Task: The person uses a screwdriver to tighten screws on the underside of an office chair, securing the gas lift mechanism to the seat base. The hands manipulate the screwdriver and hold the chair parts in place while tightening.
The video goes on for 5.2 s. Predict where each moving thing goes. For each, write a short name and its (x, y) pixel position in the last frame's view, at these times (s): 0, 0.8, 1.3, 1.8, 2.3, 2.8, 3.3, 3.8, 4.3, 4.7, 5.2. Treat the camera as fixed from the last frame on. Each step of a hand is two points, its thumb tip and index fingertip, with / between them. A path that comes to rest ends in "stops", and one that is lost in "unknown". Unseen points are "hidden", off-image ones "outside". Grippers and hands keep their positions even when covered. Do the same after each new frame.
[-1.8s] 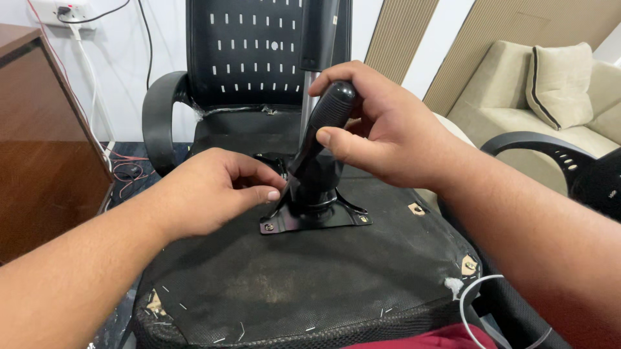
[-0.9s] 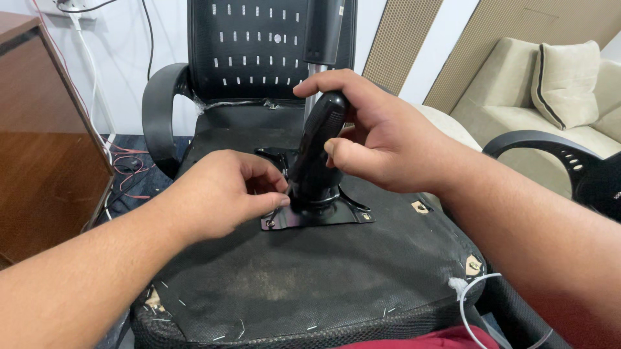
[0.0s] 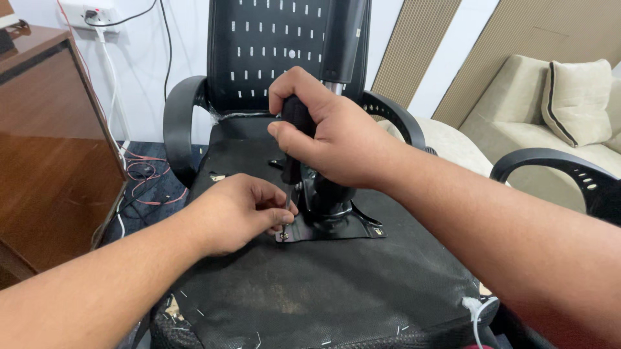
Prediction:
black-handled screwdriver: (292, 163) (295, 173) (289, 170) (280, 168) (288, 164) (292, 166) (317, 167) (347, 173) (349, 180) (348, 178) (340, 180)
left hand: (289, 217)/(291, 221) (296, 224)/(291, 224) (295, 224)/(286, 228) (294, 222)/(286, 229) (296, 231)/(288, 231) (297, 234)/(288, 232) (288, 222)/(290, 211) (247, 203)/(252, 198) (266, 208)/(265, 206) (269, 207)/(268, 205) (276, 205)/(274, 204)
right hand: (275, 133)/(279, 112) (301, 54)/(292, 121) (261, 90)/(281, 96) (251, 106)/(256, 101) (278, 97)/(264, 95) (277, 131)/(285, 111) (318, 137)/(322, 115) (364, 139)/(368, 126) (363, 154)/(370, 137) (361, 155)/(369, 135) (350, 159)/(357, 139)

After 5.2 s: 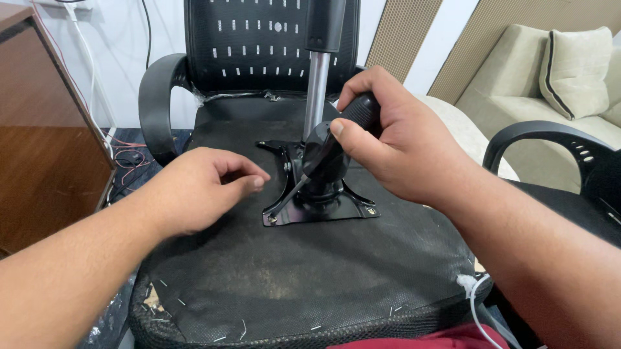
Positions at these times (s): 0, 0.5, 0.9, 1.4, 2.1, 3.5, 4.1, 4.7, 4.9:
black-handled screwdriver: (327, 155) (281, 150) (274, 145) (279, 147) (302, 138) (297, 147) (283, 143) (276, 142) (273, 141)
left hand: (262, 185)/(260, 184) (275, 204)/(282, 211) (275, 200)/(282, 206) (275, 203)/(279, 203) (281, 193)/(285, 184) (286, 197)/(285, 189) (280, 193)/(280, 194) (274, 192)/(278, 189) (277, 190)/(278, 189)
right hand: (337, 131)/(345, 109) (250, 115)/(276, 97) (249, 112)/(258, 94) (275, 124)/(261, 103) (307, 108)/(311, 76) (303, 121)/(295, 81) (279, 110)/(274, 76) (254, 102)/(267, 76) (231, 99)/(265, 81)

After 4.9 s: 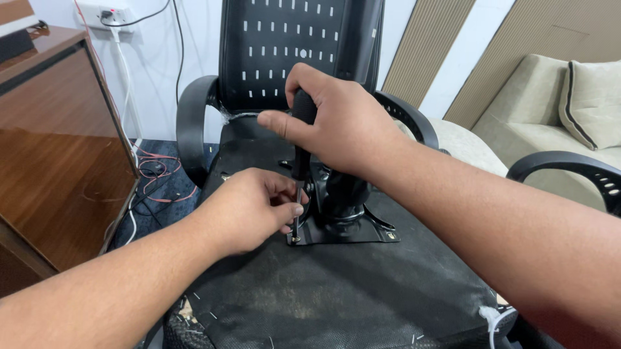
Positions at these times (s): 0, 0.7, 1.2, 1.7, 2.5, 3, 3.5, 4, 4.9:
left hand: (302, 209)/(302, 209) (298, 213)/(300, 213) (297, 204)/(309, 215) (300, 206)/(310, 215) (305, 210)/(310, 221) (306, 211)/(312, 218) (308, 218)/(306, 229) (309, 218)/(309, 227) (309, 223)/(307, 226)
right hand: (268, 125)/(299, 109) (270, 138)/(277, 117) (273, 136)/(280, 116) (273, 131)/(286, 113) (292, 133)/(284, 115) (285, 125)/(290, 121) (303, 142)/(279, 127) (300, 140)/(290, 119) (301, 138)/(308, 130)

